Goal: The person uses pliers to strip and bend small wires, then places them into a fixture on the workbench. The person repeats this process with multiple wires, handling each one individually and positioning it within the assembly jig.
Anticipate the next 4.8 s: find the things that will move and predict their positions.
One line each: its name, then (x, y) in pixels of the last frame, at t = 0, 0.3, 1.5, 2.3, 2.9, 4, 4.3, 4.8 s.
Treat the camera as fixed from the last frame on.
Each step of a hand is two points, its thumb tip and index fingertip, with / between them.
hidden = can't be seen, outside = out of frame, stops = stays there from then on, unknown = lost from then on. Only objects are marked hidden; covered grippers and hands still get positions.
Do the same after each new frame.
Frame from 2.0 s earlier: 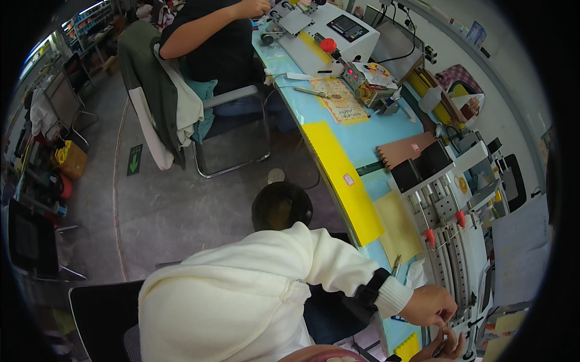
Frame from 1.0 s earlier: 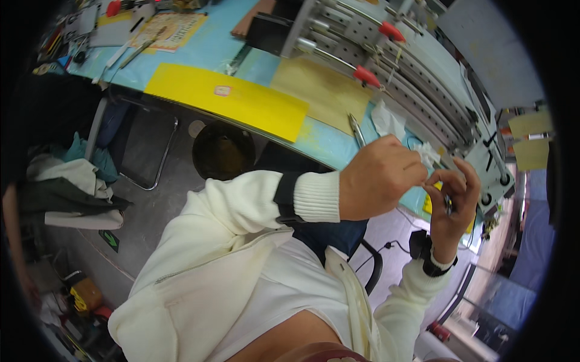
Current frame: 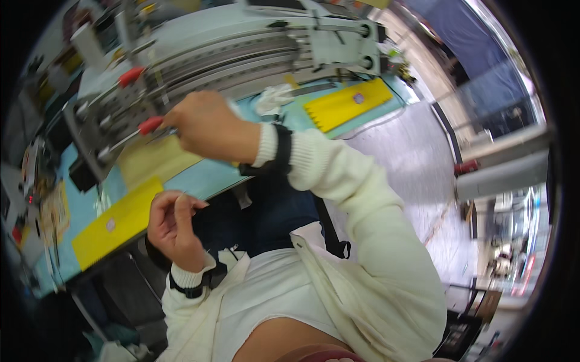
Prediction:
blue-handled thread snips: (166, 132) (198, 202) (172, 208) (149, 209) (142, 207) (165, 198) (267, 130) (367, 72)
thin copper wire piece: (184, 194) (140, 215) (109, 252) hidden hidden hidden hidden hidden
left hand: (181, 196)/(185, 194) (141, 223)/(143, 221) (110, 255)/(110, 254) (152, 200)/(155, 201) (152, 210)/(158, 207) (180, 189)/(184, 188) (181, 183)/(185, 182) (275, 116)/(269, 115)
right hand: (184, 132)/(177, 127) (183, 206)/(171, 206) (166, 212)/(157, 212) (148, 220)/(149, 213) (145, 222)/(144, 216) (171, 215)/(169, 204) (256, 142)/(258, 133) (344, 70)/(340, 65)

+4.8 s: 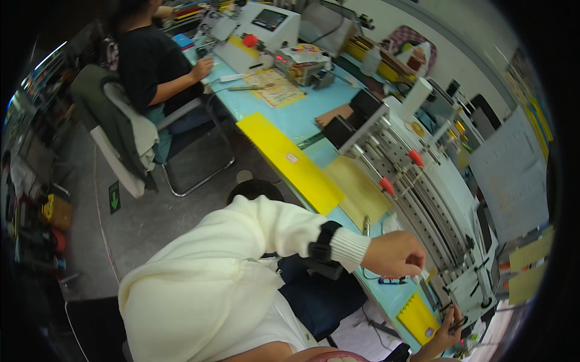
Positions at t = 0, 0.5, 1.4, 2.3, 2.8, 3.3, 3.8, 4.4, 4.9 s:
blue-handled thread snips: (455, 325) (468, 320) (468, 306) (449, 297) (434, 190) (416, 183) (319, 227) (323, 212) (322, 213)
thin copper wire piece: hidden hidden (477, 275) (430, 273) (372, 221) (354, 203) (271, 156) (265, 152) (266, 148)
left hand: (415, 275)/(414, 271) (463, 271)/(467, 268) (471, 274)/(470, 266) (426, 264)/(427, 263) (367, 226)/(367, 225) (347, 200)/(346, 203) (269, 158)/(269, 160) (264, 154)/(262, 156) (264, 150)/(263, 152)
right hand: (451, 308)/(454, 304) (464, 307)/(475, 301) (467, 294)/(488, 286) (432, 274)/(469, 257) (422, 179)/(431, 177) (402, 177)/(404, 174) (318, 224)/(315, 196) (321, 214)/(320, 192) (319, 213)/(319, 192)

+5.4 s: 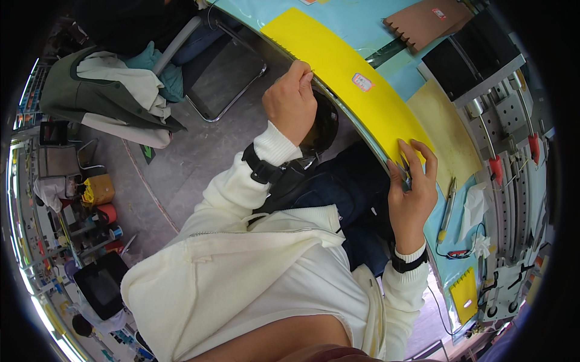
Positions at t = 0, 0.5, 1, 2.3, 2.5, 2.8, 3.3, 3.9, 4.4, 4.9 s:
blue-handled thread snips: (404, 174) (405, 169) (407, 171) (458, 323) (457, 332) (454, 331) (453, 331) (454, 328) (464, 317) (470, 324)
left hand: (306, 75)/(307, 74) (307, 77)/(305, 78) (355, 106)/(342, 91) (456, 294)/(462, 290) (444, 293)/(456, 295) (443, 291)/(456, 297) (445, 289)/(455, 296) (453, 288)/(453, 295) (452, 286)/(455, 295) (468, 310)/(469, 305)
right hand: (398, 165)/(404, 144) (394, 160)/(401, 144) (397, 168)/(407, 152) (462, 312)/(467, 312) (461, 320)/(465, 320) (457, 320)/(462, 320) (457, 319)/(462, 319) (459, 320)/(465, 324) (464, 314)/(473, 317) (472, 310)/(480, 305)

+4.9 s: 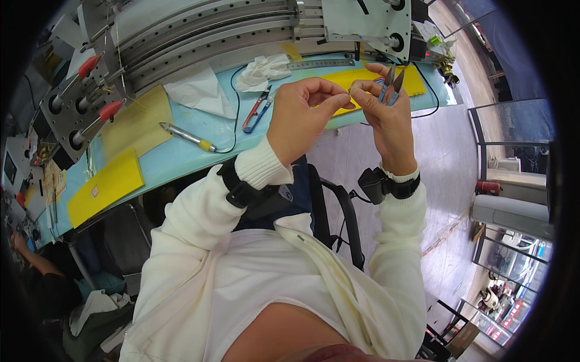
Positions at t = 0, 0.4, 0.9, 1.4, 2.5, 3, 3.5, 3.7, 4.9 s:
blue-handled thread snips: (391, 88) (345, 104) (366, 47) (351, 33) (346, 20) hidden hidden hidden (250, 112)
thin copper wire piece: (351, 94) (300, 82) (229, 89) (174, 82) (141, 97) hidden hidden hidden (209, 110)
left hand: (346, 98)/(345, 94) (294, 87)/(297, 87) (216, 94)/(226, 88) (166, 91)/(174, 83) (139, 100)/(147, 96) (98, 94)/(110, 83) (102, 92)/(113, 83) (111, 111)/(120, 101) (205, 116)/(211, 111)
right hand: (355, 89)/(367, 68) (317, 86)/(332, 43) (345, 48)/outside (352, 33)/outside (348, 25)/outside (367, 17)/(343, 4) unknown

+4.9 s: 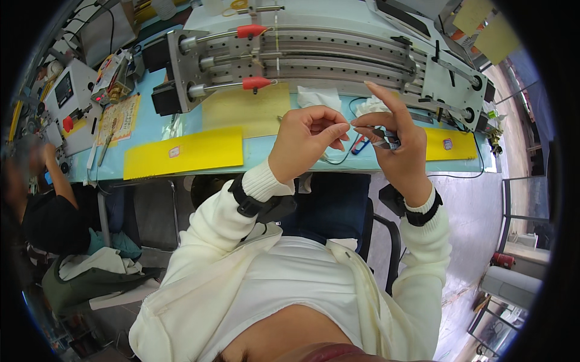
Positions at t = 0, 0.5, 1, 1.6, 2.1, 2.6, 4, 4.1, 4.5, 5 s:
blue-handled thread snips: (387, 140) (425, 167) (455, 132) (467, 173) (455, 164) (453, 168) (458, 175) (458, 167) (449, 129) (473, 172)
thin copper wire piece: (351, 125) (406, 146) (447, 114) hidden hidden hidden hidden hidden hidden hidden
thin copper wire piece: hidden hidden hidden hidden hidden hidden (443, 153) (441, 146) (440, 115) (469, 157)
left hand: (344, 128)/(346, 126) (399, 146)/(397, 145) (414, 128)/(409, 111) (414, 173)/(416, 167) (342, 142)/(348, 133) (350, 136)/(344, 137) (439, 154)/(435, 153) (436, 147)/(433, 143) (425, 145)/(431, 137) (400, 160)/(414, 152)
right hand: (367, 133)/(369, 85) (413, 156)/(436, 117) (445, 116)/(466, 105) (456, 159)/(467, 152) (444, 149)/(452, 140) (443, 155)/(451, 145) (444, 157)/(461, 145) (444, 149)/(462, 136) (444, 120)/(464, 110) (468, 163)/(476, 158)

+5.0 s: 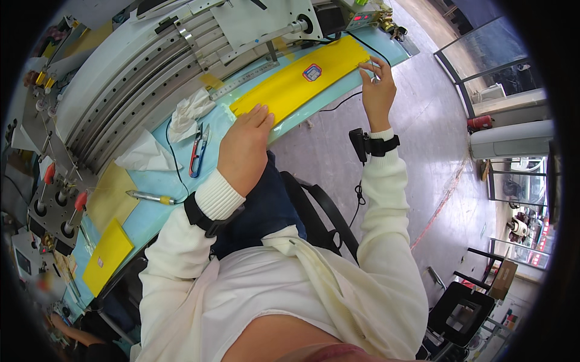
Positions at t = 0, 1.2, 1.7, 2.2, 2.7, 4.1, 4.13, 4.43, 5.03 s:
blue-handled thread snips: (375, 77) (373, 56) (261, 80) (177, 160) (160, 165) (82, 132) (73, 128) (70, 120) (162, 114)
thin copper wire piece: hidden hidden (222, 111) (144, 142) (132, 147) (71, 175) (71, 171) (87, 157) (129, 130)
left hand: (259, 137)/(270, 116) (266, 129)/(270, 118) (218, 123)/(222, 117) (140, 146)/(155, 143) (127, 152)/(143, 145) (68, 186)/(71, 177) (69, 182)/(71, 174) (87, 166)/(86, 159) (121, 145)/(129, 134)
right hand: (363, 72)/(371, 60) (347, 63)/(353, 45) (217, 111)/(230, 62) (166, 133)/(117, 121) (157, 135)/(96, 131) (88, 157)/(78, 146) (76, 153)/(70, 141) (68, 139)/(63, 128) (159, 109)/(99, 91)

